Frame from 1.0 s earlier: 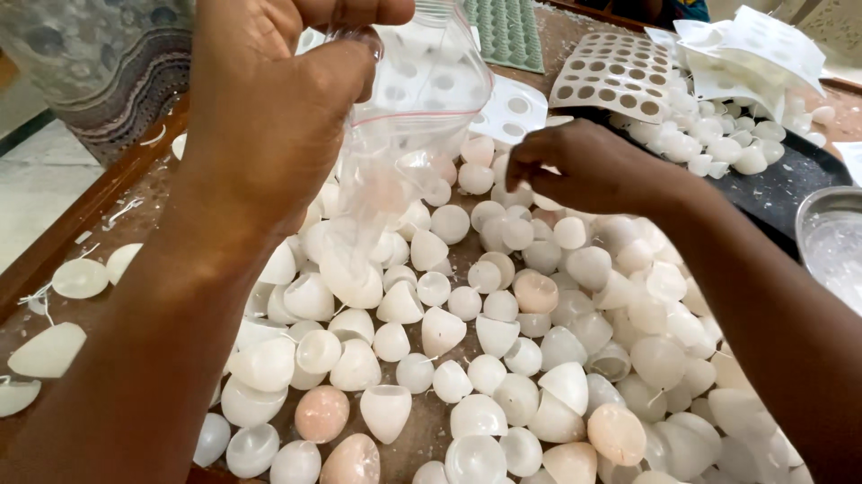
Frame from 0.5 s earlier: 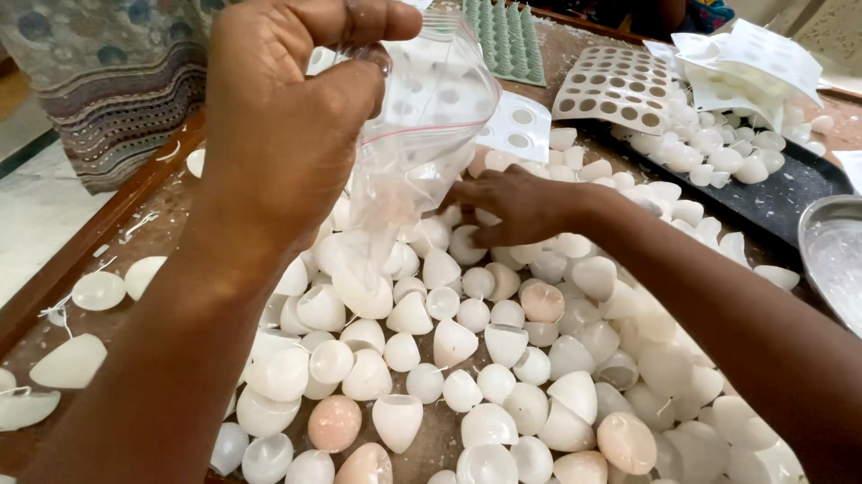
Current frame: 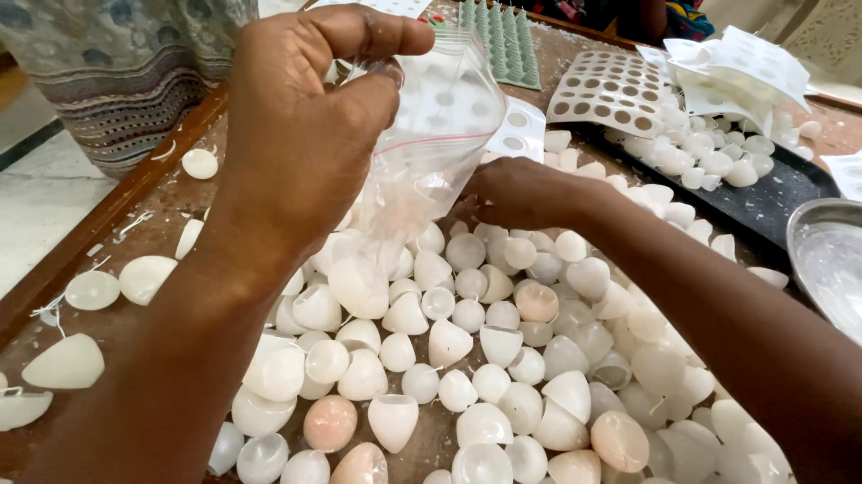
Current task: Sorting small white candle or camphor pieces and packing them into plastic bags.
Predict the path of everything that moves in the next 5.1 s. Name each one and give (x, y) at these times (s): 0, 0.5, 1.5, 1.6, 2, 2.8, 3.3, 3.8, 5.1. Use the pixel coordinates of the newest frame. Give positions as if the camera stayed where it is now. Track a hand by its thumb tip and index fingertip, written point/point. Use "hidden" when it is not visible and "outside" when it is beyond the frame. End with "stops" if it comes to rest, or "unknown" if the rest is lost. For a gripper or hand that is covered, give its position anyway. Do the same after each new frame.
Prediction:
clear plastic zip bag: (418, 159) (432, 167) (476, 247) (487, 240) (522, 250) (568, 283) (581, 267) stops
small round white wax pieces: hidden hidden (595, 116) (665, 100) hidden hidden hidden hidden hidden
left hand: (387, 83)/(425, 54) (400, 87)/(442, 55) (492, 200)/(528, 187) (499, 195)/(536, 182) (526, 205)/(561, 188) (535, 246)/(601, 244) (550, 242)/(578, 221) (572, 264)/(561, 251) (557, 245)/(571, 236)
right hand: (476, 214)/(458, 205) (477, 233)/(461, 225) (589, 133)/(587, 95) (646, 120)/(654, 69) (685, 210)/(679, 184) (631, 303)/(617, 268) (632, 277)/(627, 237) (630, 295)/(607, 261) (609, 295)/(592, 257)

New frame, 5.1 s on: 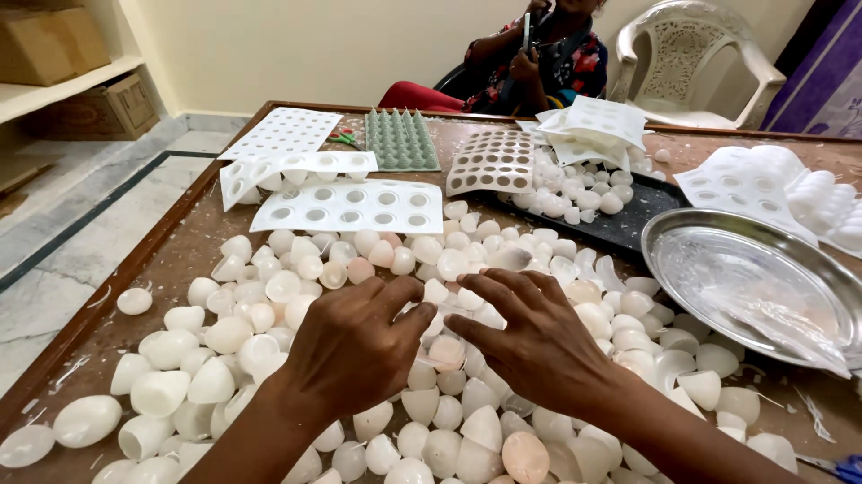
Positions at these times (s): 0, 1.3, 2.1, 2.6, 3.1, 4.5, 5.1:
clear plastic zip bag: (439, 336) (369, 300) (331, 270) (299, 255) (288, 260) (332, 284) (314, 287)
left hand: (410, 321)/(420, 310) (352, 278)/(353, 237) (296, 273)/(310, 220) (253, 262)/(261, 194) (237, 260)/(242, 198) (292, 272)/(311, 215) (275, 266)/(296, 213)
right hand: (479, 348)/(452, 320) (464, 320)/(460, 309) (379, 424)/(347, 391) (330, 359)/(301, 327) (406, 357)/(375, 342) (420, 236)/(434, 224) (389, 302)/(375, 313)

